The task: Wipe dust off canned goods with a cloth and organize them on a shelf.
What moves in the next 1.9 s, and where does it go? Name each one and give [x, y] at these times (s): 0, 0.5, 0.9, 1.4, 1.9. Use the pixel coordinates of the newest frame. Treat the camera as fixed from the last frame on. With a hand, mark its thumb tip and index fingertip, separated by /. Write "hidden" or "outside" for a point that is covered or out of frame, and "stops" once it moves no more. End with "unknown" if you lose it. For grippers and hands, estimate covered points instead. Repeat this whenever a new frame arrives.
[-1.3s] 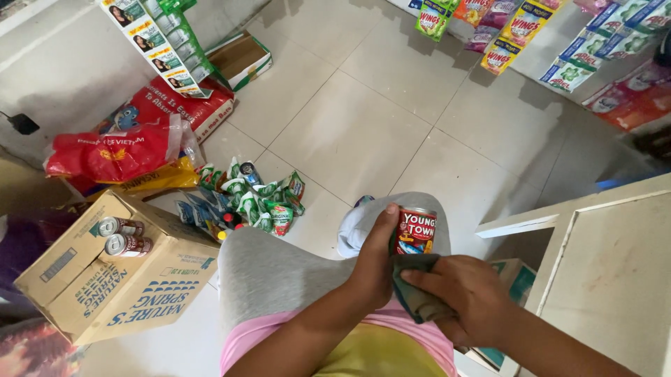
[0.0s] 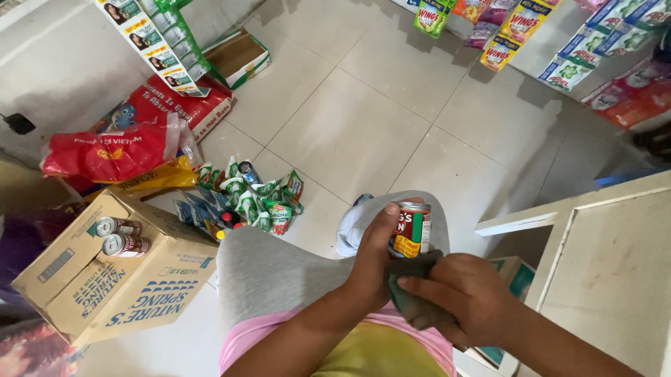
red Young's Town sardine can: [410, 230] [420, 233] [427, 254] [428, 239] [412, 231]
dark green cloth: [415, 290] [417, 290] [461, 244] [437, 265] [412, 292]
left hand: [390, 207]/[419, 206] [398, 207]/[421, 203] [421, 222]/[440, 227] [403, 209]/[431, 212] [390, 200]/[416, 209]
right hand: [424, 311]/[407, 276] [422, 308]/[413, 271] [467, 260]/[454, 225] [447, 286]/[428, 249] [419, 313]/[402, 280]

